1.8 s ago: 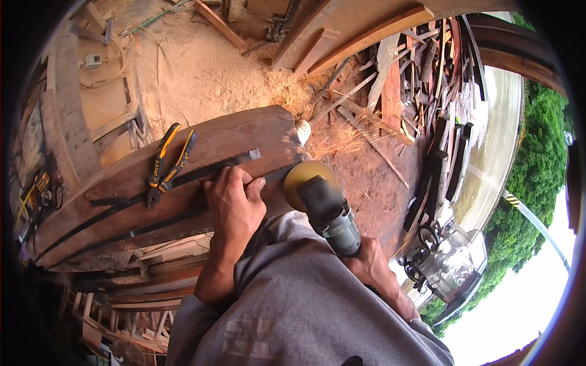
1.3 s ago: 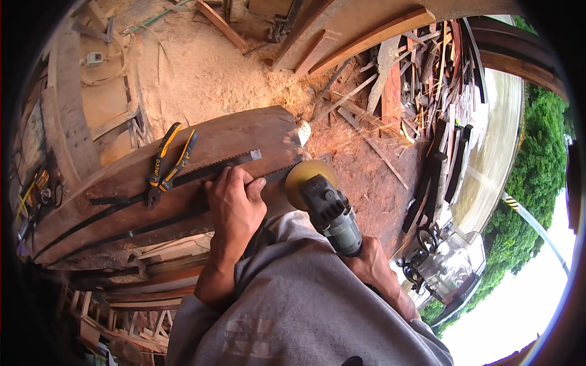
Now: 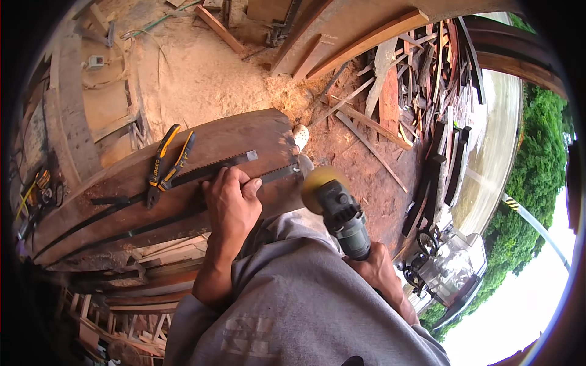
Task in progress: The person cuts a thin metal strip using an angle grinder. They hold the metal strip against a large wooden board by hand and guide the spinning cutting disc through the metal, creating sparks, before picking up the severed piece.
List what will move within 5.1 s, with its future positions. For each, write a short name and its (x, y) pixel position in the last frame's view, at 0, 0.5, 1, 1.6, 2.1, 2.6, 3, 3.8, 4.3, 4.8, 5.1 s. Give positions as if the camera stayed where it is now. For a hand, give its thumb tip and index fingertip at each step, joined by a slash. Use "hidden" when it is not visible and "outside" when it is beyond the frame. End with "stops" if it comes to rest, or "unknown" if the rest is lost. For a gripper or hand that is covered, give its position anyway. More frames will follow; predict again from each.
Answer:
angle grinder with yellow disc: (342, 214) (344, 191) (333, 174) (344, 169) (357, 178) (340, 181) (337, 182) (337, 183) (341, 181) stops
left hand: (256, 178)/(246, 181) (254, 178)/(246, 180) (257, 172)/(252, 170) (261, 171)/(255, 171) (268, 169)/(251, 173) (264, 172)/(249, 177) stops
right hand: (347, 258)/(352, 252) (340, 231)/(345, 220) (334, 220)/(341, 210) (338, 211)/(346, 210) (339, 221)/(346, 221) (334, 220)/(339, 217) stops

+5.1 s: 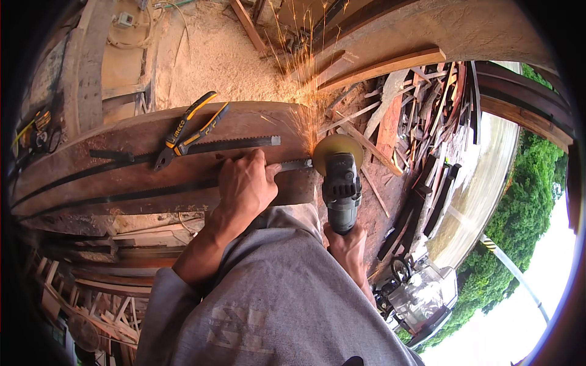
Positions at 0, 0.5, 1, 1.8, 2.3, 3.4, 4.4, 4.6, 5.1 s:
angle grinder with yellow disc: (341, 185) (340, 185) (339, 185) (360, 186) (340, 189) (334, 186) (333, 183) (333, 183) (329, 185)
right hand: (330, 223)/(335, 221) (329, 222)/(335, 220) (328, 221)/(333, 222) (340, 225)/(345, 227) (328, 227)/(333, 224) (327, 222)/(334, 211) stops

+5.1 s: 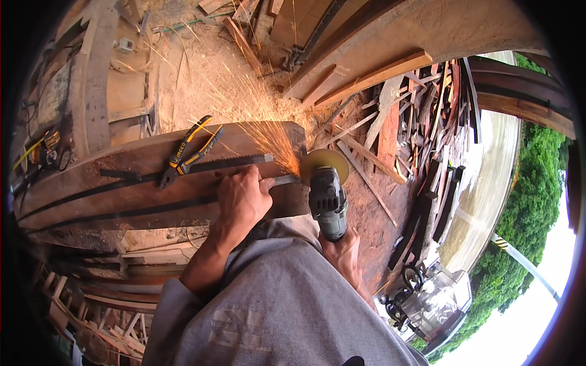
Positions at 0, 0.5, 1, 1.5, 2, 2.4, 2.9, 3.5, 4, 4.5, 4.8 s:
angle grinder with yellow disc: (327, 197) (330, 197) (329, 195) (331, 195) (331, 194) (328, 194) (330, 192) (347, 191) (334, 194) (331, 193) (329, 194)

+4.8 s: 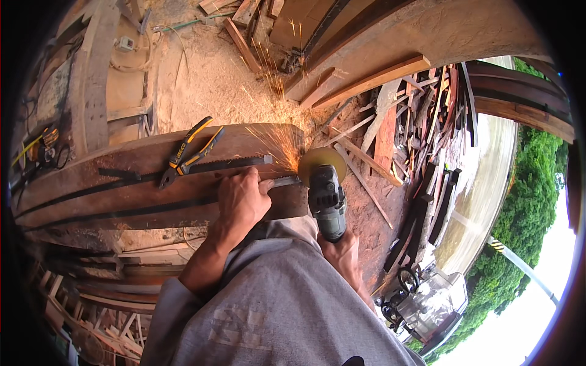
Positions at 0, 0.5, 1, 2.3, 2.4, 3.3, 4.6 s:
angle grinder with yellow disc: (326, 195) (328, 194) (329, 195) (328, 208) (328, 208) (328, 214) (330, 218)
right hand: (325, 230)/(330, 225) (325, 231)/(330, 225) (325, 232)/(330, 227) (324, 245)/(330, 242) (323, 244)/(330, 241) (318, 235)/(323, 231) (330, 251)/(334, 244)

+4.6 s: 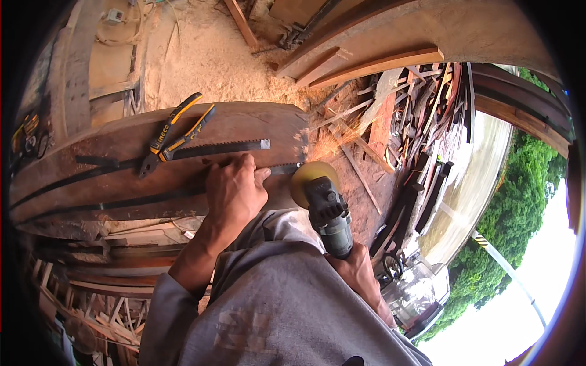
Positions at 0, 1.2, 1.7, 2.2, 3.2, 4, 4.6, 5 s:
angle grinder with yellow disc: (327, 209) (332, 203) (339, 199) (342, 194) (356, 201) (351, 191) stops
right hand: (326, 244)/(330, 237) (338, 251)/(345, 244) (349, 244)/(358, 235) (360, 240)/(367, 230) (366, 244)/(371, 233) (374, 227)/(378, 213) stops

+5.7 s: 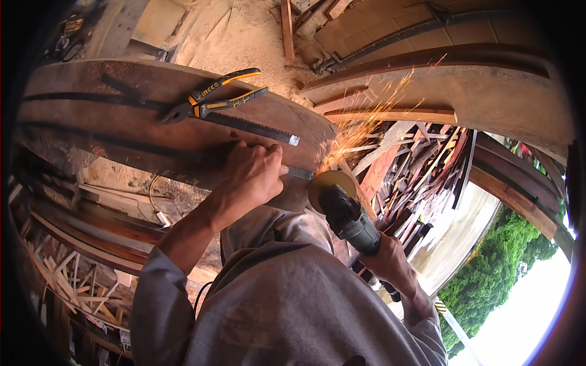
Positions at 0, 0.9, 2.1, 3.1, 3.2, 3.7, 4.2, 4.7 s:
angle grinder with yellow disc: (343, 213) (341, 211) (339, 209) (343, 209) (357, 213) (368, 241) (356, 245) (339, 240)
long dark toothed metal strip: (190, 156) (188, 156) (189, 158) (191, 157) (192, 155) (181, 150) (255, 163) (220, 149)
left hand: (278, 166)/(271, 161) (278, 164)/(270, 160) (277, 165)/(269, 162) (277, 166)/(270, 162) (278, 166)/(270, 163) (284, 178)/(269, 169) (252, 170)/(230, 159) (223, 153)/(215, 155)
right hand: (364, 249)/(369, 241) (362, 249)/(368, 239) (362, 249)/(367, 239) (362, 249)/(368, 238) (369, 253)/(375, 244) (334, 269)/(335, 271) (319, 268)/(320, 269) (307, 267)/(312, 265)

